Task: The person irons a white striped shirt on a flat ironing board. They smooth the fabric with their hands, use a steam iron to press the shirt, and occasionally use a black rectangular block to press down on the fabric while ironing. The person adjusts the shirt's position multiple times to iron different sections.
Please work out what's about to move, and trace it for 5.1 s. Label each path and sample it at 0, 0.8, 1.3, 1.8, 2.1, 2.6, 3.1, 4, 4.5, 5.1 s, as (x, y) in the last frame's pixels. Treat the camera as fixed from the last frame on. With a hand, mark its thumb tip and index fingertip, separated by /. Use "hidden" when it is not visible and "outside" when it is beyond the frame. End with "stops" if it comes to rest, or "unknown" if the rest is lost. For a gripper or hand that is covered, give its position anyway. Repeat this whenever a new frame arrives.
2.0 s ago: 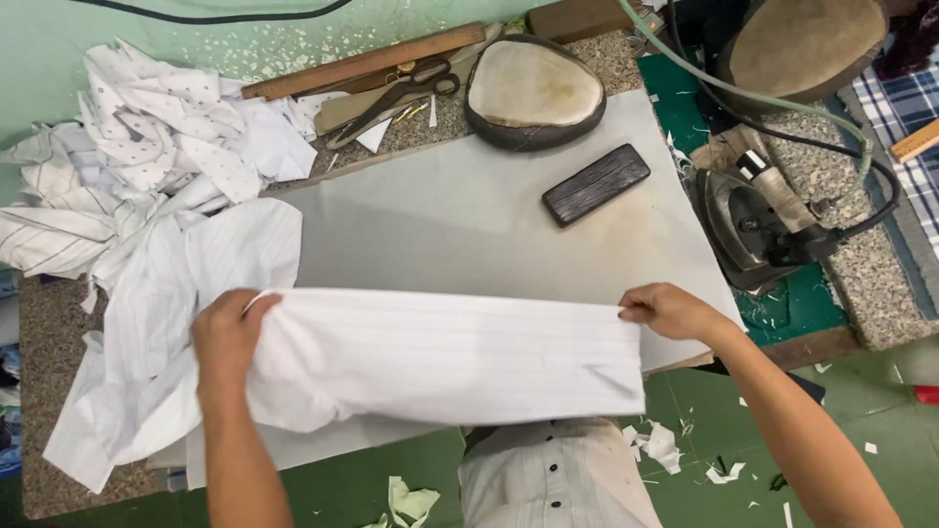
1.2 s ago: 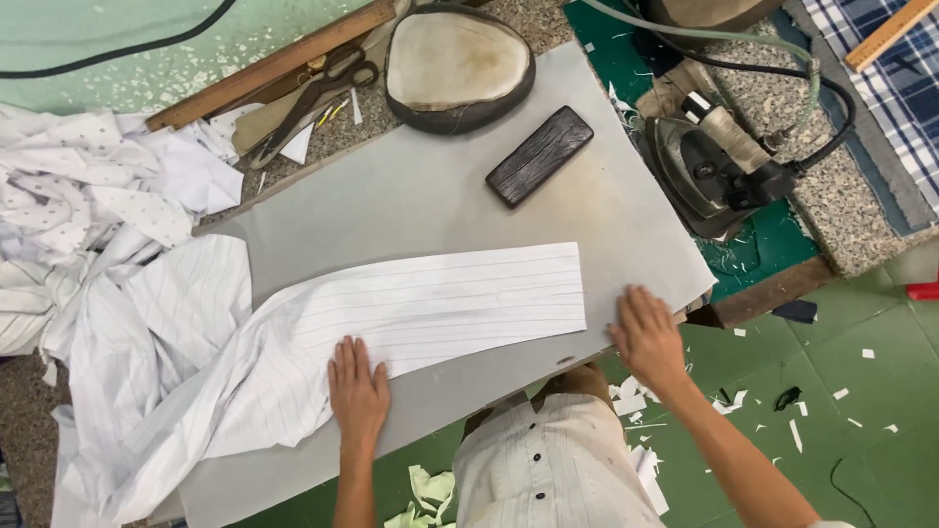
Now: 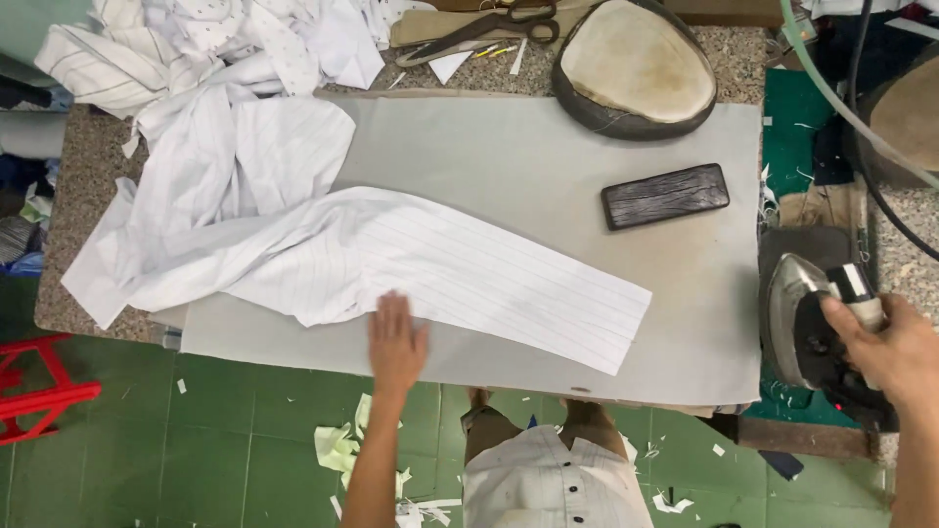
white striped shirt: (301, 242) (301, 242) (301, 242) (301, 242) (301, 242) (301, 242) (301, 242) (297, 239) (270, 277) outside
steam iron: (825, 337) (421, 332) (424, 332) (504, 357) (589, 378) (758, 415) (816, 296) (797, 301) stops
left hand: (436, 331)/(418, 301) (347, 388)/(327, 362) (342, 390)/(325, 363) (439, 366)/(426, 330) (485, 357)/(466, 319) (529, 359)/(510, 321) (635, 360)/(610, 319) (279, 242)/(249, 201) (124, 400)/(139, 394) outside
right hand: (822, 309)/(855, 321) (369, 321)/(405, 318) (371, 326)/(404, 317) (459, 357)/(482, 348) (550, 381)/(576, 371) (754, 389)/(777, 390) (826, 321)/(867, 287) (543, 381)/(571, 352) (502, 336)/(510, 302) (360, 470)/(332, 441)

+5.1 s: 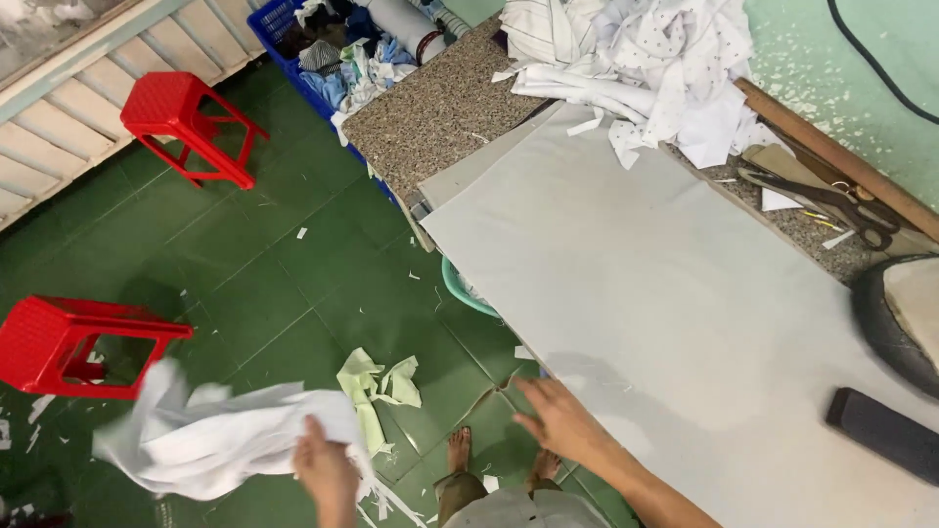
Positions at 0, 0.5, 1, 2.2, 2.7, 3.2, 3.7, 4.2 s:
white striped shirt: (235, 437) (493, 372) (484, 437) (401, 300) (589, 328) (620, 318) (602, 302) (602, 302)
steam iron: outside outside outside outside outside outside outside (793, 458)
left hand: (304, 420)/(324, 428) (427, 327)/(423, 361) (473, 390)/(444, 397) unknown
right hand: (515, 420)/(514, 380) (479, 424)/(476, 407) (496, 418)/(524, 427) (453, 461)/(462, 461) outside outside outside (810, 427)/(841, 437)

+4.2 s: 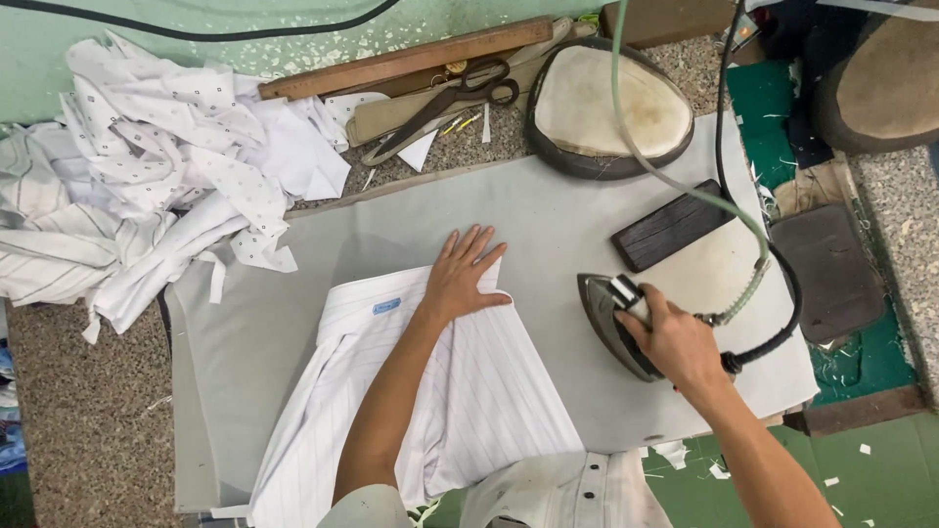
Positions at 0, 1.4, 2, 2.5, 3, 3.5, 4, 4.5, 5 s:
white striped shirt: (418, 396) (414, 436) (414, 409) (403, 405) (402, 412) stops
steam iron: (643, 326) (662, 304) (662, 304) (662, 304) (662, 304) (654, 303) (560, 360) (534, 356) (569, 336)
left hand: (513, 302)/(506, 245) (436, 314)/(401, 337) (454, 297)/(422, 308) (453, 298)/(423, 282) (476, 315)/(455, 257) (474, 311)/(455, 254) stops
right hand: (624, 320)/(645, 293) (587, 496)/(592, 487) (544, 392)/(537, 371) (472, 355)/(465, 318) (519, 338)/(514, 306) (638, 295)/(645, 270) (529, 361)/(543, 325) (493, 359)/(511, 334) (535, 341)/(548, 317)

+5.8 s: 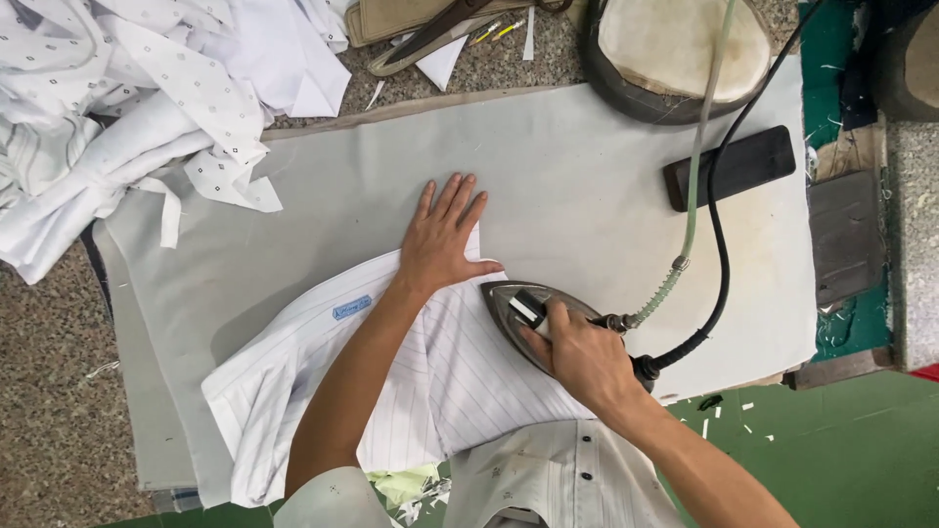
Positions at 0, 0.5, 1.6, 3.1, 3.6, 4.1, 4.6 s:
steam iron: (558, 331) (542, 329) (676, 287) (573, 309) (569, 301) (707, 318) (793, 280)
right hand: (529, 335)/(556, 313) (508, 330)/(535, 309) (664, 272)/(696, 260) (544, 324)/(559, 294) (542, 320)/(556, 291) (708, 303)/(731, 296) (784, 331)/(841, 289)

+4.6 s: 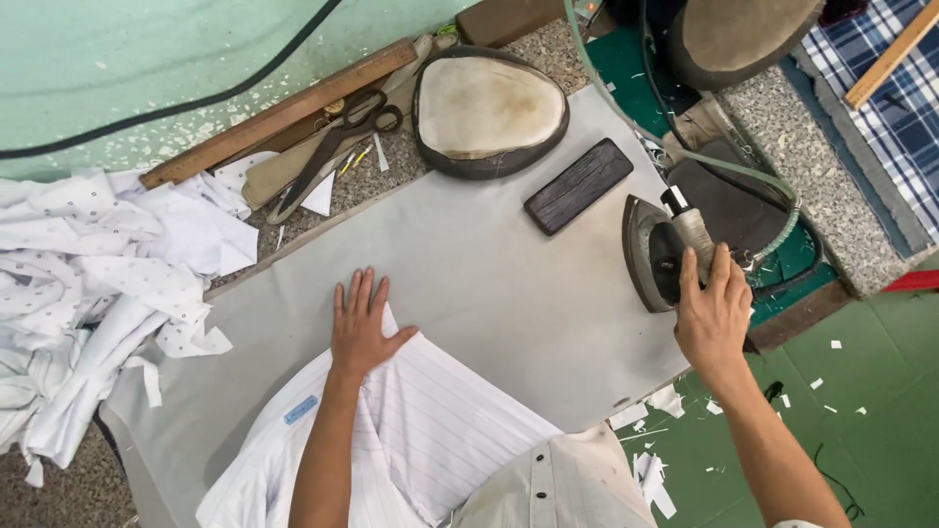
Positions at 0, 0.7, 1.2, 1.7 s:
black rectangular block: (578, 186) (502, 248) (458, 352) (529, 269)
left hand: (418, 329)/(387, 279) (419, 331)/(386, 281) (419, 330)/(386, 279) (350, 378)/(315, 353)
right hand: (682, 305)/(694, 254) (491, 303)/(475, 257) (480, 365)/(446, 352) (512, 313)/(495, 294)

